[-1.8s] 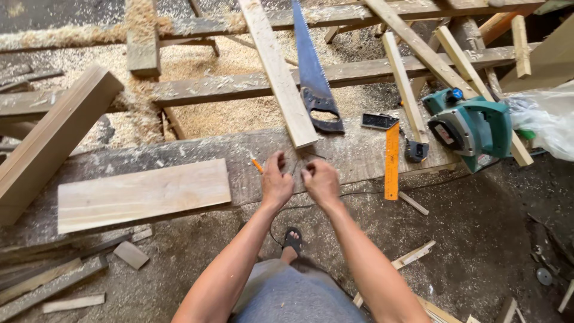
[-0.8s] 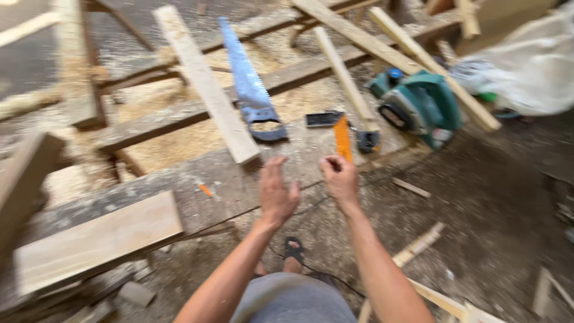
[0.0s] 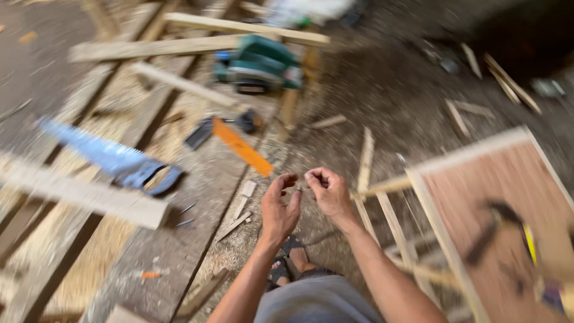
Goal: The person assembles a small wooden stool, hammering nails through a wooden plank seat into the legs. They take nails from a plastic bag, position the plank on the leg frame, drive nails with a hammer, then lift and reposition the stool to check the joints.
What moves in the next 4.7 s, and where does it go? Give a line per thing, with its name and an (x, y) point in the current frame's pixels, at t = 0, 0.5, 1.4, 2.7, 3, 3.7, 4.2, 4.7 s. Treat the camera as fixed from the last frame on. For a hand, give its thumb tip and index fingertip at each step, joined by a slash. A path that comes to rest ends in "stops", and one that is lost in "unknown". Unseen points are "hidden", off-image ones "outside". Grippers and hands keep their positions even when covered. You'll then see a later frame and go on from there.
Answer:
claw hammer: (491, 226) (491, 226) (493, 233) (498, 271) (444, 250) (307, 225) (181, 226) (161, 206)
small nail: (313, 177) (440, 243) hidden hidden hidden hidden hidden hidden
long nail: hidden outside outside (525, 304) (490, 272) (335, 226) (223, 193) hidden
left hand: (297, 190)/(293, 175) (411, 253)/(413, 234) (468, 283)/(460, 263) (501, 284)/(488, 282) (450, 267)/(439, 264) (321, 236)/(314, 238) (193, 232)/(186, 223) (179, 206)/(169, 200)
right hand: (307, 175)/(306, 178) (436, 241)/(434, 237) (472, 249)/(471, 254) (505, 314)/(510, 314) (475, 273)/(482, 274) (344, 220)/(343, 218) (230, 197)/(233, 196) (179, 215)/(173, 215)

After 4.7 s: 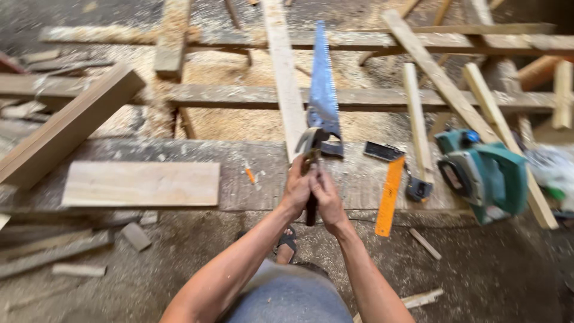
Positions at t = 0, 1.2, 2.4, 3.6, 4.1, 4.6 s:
claw hammer: (312, 158) (263, 160) (260, 165) (277, 157) (241, 183) (220, 198)
small nail: hidden hidden (230, 189) hidden (209, 169) (206, 169)
left hand: (315, 169)/(314, 156) (218, 214)/(215, 168) (231, 194)/(233, 186) (215, 162)/(218, 160) (208, 167)/(210, 165) (205, 168)/(207, 169)
right hand: (313, 178)/(308, 171) (262, 193)/(268, 183) (232, 191)/(233, 187) (281, 185)/(290, 177) (242, 206)/(251, 203) (232, 219)/(241, 212)

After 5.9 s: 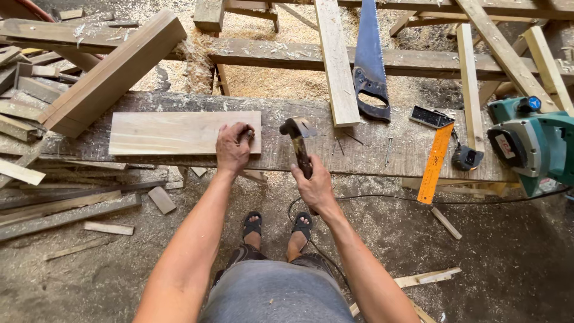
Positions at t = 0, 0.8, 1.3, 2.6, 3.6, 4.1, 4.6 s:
claw hammer: (300, 150) (285, 144) (265, 142) (284, 135) (265, 142) (285, 154) (383, 190)
small nail: (250, 133) (237, 135) (235, 134) (229, 137) (238, 136) stops
left hand: (248, 130)/(252, 131) (256, 130)/(260, 128) (263, 132)/(267, 132) (261, 136)/(266, 136) (270, 158)/(254, 108) (273, 159)/(251, 107) (363, 161)/(361, 161)
right hand: (293, 166)/(300, 169) (281, 158)/(289, 158) (267, 156)/(274, 153) (277, 158)/(282, 159) (266, 156)/(274, 150) (281, 169)/(286, 175) (367, 199)/(362, 206)

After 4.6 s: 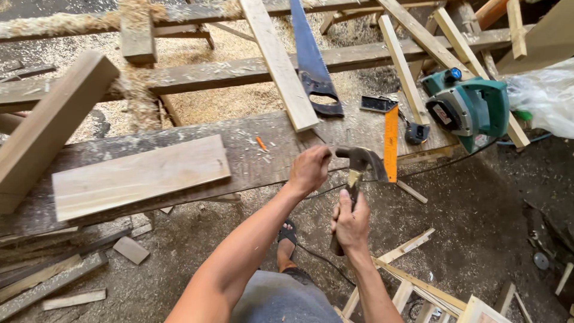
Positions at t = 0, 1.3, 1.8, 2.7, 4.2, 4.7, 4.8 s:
claw hammer: (354, 179) (255, 175) (191, 195) (192, 188) (149, 190) (152, 182) (150, 181)
short wide pale wooden plank: (141, 178) (141, 178) (156, 169) (192, 151) (171, 153) stops
small nail: (326, 156) (232, 158) (104, 187) (135, 172) (132, 169) (140, 166) (142, 166)
left hand: (328, 157)/(327, 157) (234, 162)/(232, 158) (110, 187)/(109, 189) (139, 171)/(138, 169) (129, 173)/(132, 168) (136, 168)/(142, 168) (137, 167)/(144, 166)
right hand: (342, 191)/(339, 199) (249, 193)/(251, 200) (187, 215)/(195, 223) (184, 207)/(192, 212) (142, 210)/(156, 214) (144, 201)/(156, 209) (142, 200)/(153, 209)

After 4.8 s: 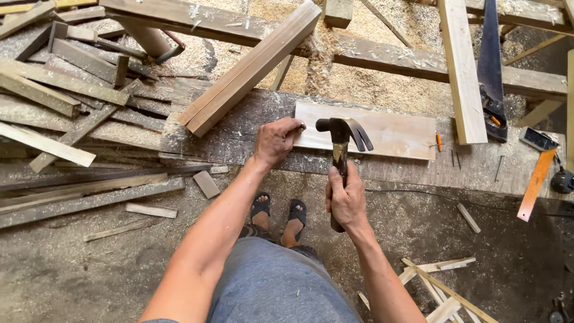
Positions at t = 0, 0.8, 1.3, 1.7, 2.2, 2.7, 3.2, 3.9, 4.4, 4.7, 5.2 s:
claw hammer: (340, 152) (344, 144) (330, 147) (333, 153) (333, 148) (343, 138) (338, 143) (332, 139) (317, 143) (334, 137) (326, 144)
right hand: (332, 167)/(331, 176) (333, 163)/(331, 169) (324, 164)/(327, 168) (328, 166)/(329, 173) (327, 160)/(329, 168) (334, 154)/(335, 158) (327, 158)/(332, 160) (323, 156)/(327, 159) (313, 162)/(316, 164) (324, 154)/(327, 159) (319, 158)/(319, 163)

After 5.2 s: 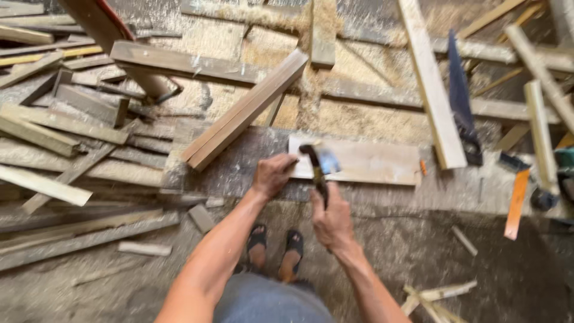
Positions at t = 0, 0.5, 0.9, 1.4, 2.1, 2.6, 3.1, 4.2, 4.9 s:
claw hammer: (319, 175) (318, 176) (356, 172) (337, 167) (308, 172) (356, 193) (455, 201) (465, 188) (455, 196)
left hand: (295, 160)/(297, 156) (298, 168)/(298, 160) (301, 184)/(293, 128) (299, 184)/(294, 130) (300, 183)/(293, 127) (323, 182)/(325, 130) (402, 192)/(405, 144) (407, 193)/(397, 144) (421, 191)/(419, 145)
right hand: (314, 189)/(314, 193) (313, 191)/(318, 193) (339, 198)/(340, 189) (327, 187)/(325, 194) (305, 189)/(312, 189) (351, 210)/(349, 215) (446, 210)/(437, 215) (459, 201)/(451, 196) (446, 205)/(447, 207)

